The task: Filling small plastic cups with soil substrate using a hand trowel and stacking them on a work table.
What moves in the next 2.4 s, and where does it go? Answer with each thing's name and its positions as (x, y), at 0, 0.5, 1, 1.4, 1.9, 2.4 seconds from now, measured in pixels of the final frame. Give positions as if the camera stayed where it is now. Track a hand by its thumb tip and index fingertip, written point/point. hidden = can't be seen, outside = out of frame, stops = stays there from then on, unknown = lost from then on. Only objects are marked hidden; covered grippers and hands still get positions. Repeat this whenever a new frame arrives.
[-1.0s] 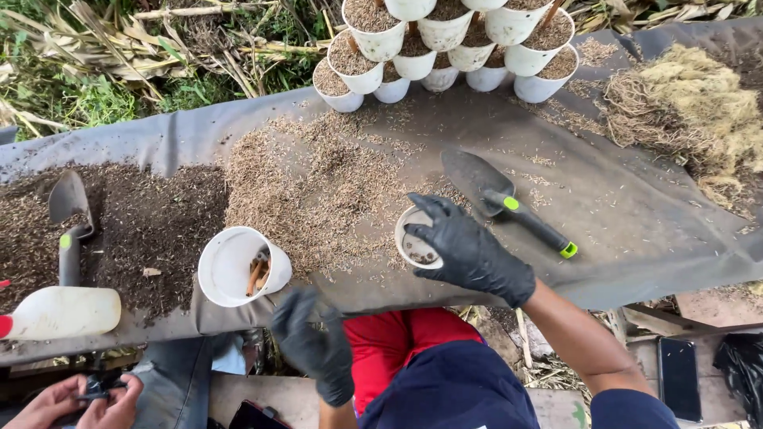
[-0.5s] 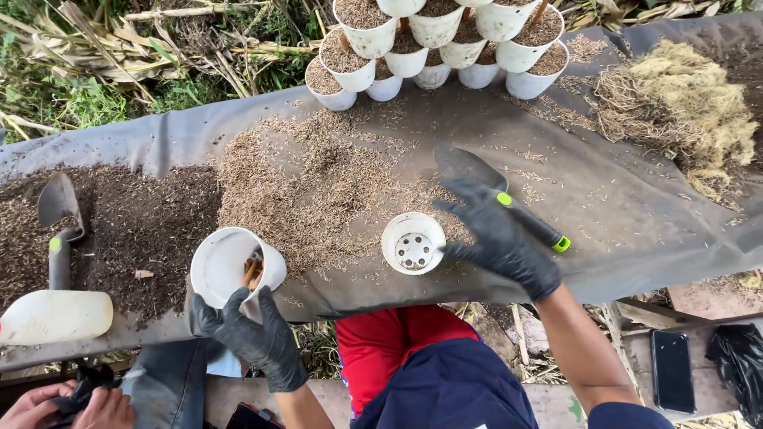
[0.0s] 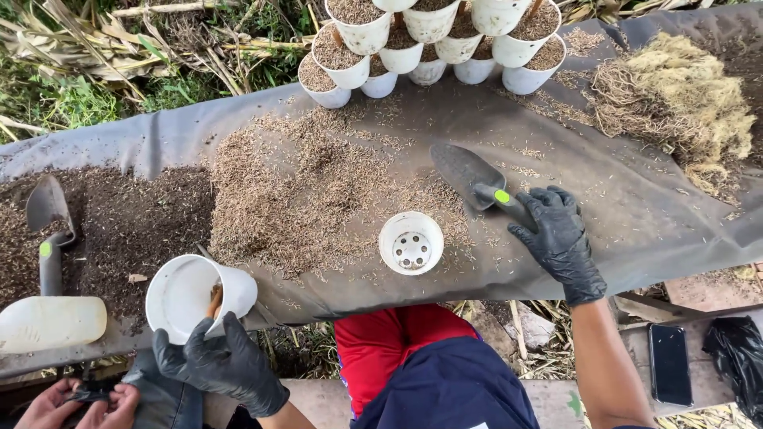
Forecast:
white plastic tub holding brown sticks: (200, 297) (210, 291) (233, 289) (235, 288) (225, 295) (163, 331)
dark hand trowel with green-accented handle: (492, 193) (486, 189) (469, 181) (435, 164) (303, 144) (275, 274)
left hand: (224, 311)/(210, 321) (236, 309)/(217, 314) (254, 313)/(240, 316) (259, 306)/(247, 313) (249, 314)/(232, 318) (205, 341)/(194, 318)
right hand: (509, 227)/(520, 191) (517, 212)/(518, 186) (506, 193)/(503, 168) (462, 170)/(467, 159) (327, 132)/(340, 142) (320, 289)/(288, 270)

